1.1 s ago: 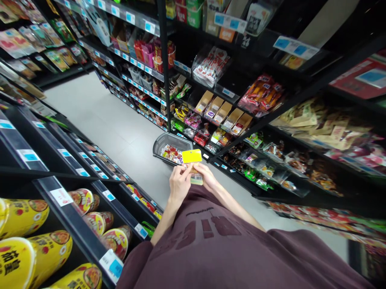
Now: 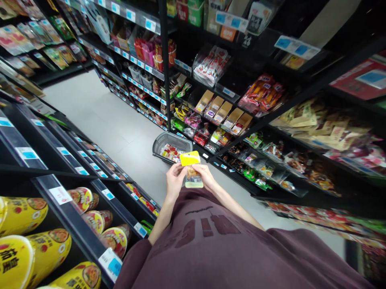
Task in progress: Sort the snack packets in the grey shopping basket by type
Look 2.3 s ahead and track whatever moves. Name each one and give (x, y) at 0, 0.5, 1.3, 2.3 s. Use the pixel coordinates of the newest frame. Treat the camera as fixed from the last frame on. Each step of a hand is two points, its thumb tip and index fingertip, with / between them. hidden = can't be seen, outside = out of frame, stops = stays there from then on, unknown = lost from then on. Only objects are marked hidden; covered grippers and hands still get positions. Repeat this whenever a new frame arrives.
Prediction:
yellow and clear snack packet: (192, 169) (191, 171) (192, 170) (181, 161)
left hand: (187, 167)/(184, 164) (188, 169)/(181, 164) (187, 169)/(183, 165) (181, 164)/(175, 160)
right hand: (192, 166)/(189, 168) (191, 165)/(189, 170) (196, 161)/(191, 165) (186, 157)/(188, 150)

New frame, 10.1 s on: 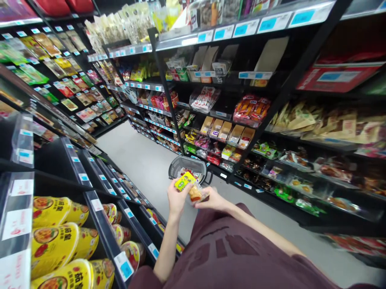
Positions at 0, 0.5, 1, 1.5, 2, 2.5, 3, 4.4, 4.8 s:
yellow and clear snack packet: (191, 189) (197, 190) (202, 192) (207, 196) (208, 195) (204, 192) (206, 185) (210, 185) (209, 186)
left hand: (191, 184)/(183, 180) (192, 184)/(187, 179) (204, 191)/(200, 185) (208, 193)/(202, 188) (208, 191)/(199, 185) (202, 186)/(197, 184) (203, 188)/(199, 184) (206, 190)/(200, 185) (209, 193)/(205, 187)
right hand: (195, 208)/(193, 203) (197, 191)/(196, 191) (203, 192)/(200, 188) (207, 194)/(206, 193) (207, 193)/(209, 188) (205, 188)/(207, 186) (208, 182)/(209, 183) (209, 182)/(211, 178) (207, 184)/(210, 179)

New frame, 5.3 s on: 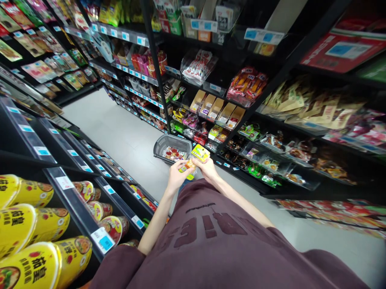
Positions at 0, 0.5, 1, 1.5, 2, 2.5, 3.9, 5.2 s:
left hand: (193, 169)/(189, 163) (195, 170)/(190, 164) (193, 166)/(186, 162) (192, 165)/(187, 162) (186, 162)/(185, 163) stops

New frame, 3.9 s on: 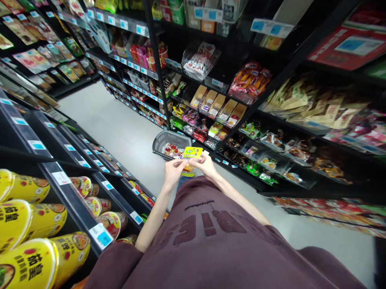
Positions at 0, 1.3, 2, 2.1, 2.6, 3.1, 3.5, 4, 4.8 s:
right hand: (190, 163)/(191, 154) (197, 153)/(195, 155) (195, 155)/(197, 158) (197, 154)/(197, 158) (197, 154)/(197, 160) (197, 153)/(199, 163) (198, 154)/(201, 166) (198, 153)/(201, 164) (198, 153)/(199, 161)

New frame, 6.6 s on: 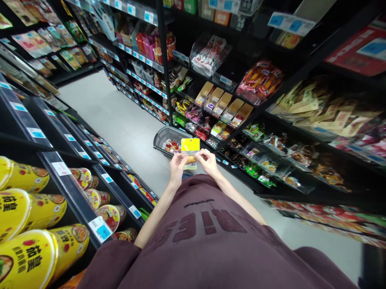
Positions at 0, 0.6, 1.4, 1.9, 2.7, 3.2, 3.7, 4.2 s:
left hand: (187, 158)/(184, 158) (187, 157)/(186, 158) (187, 158)/(185, 158) (186, 157)/(185, 158) (190, 159)/(184, 155) (195, 162)/(192, 153) (194, 160)/(193, 156) (194, 160)/(192, 156)

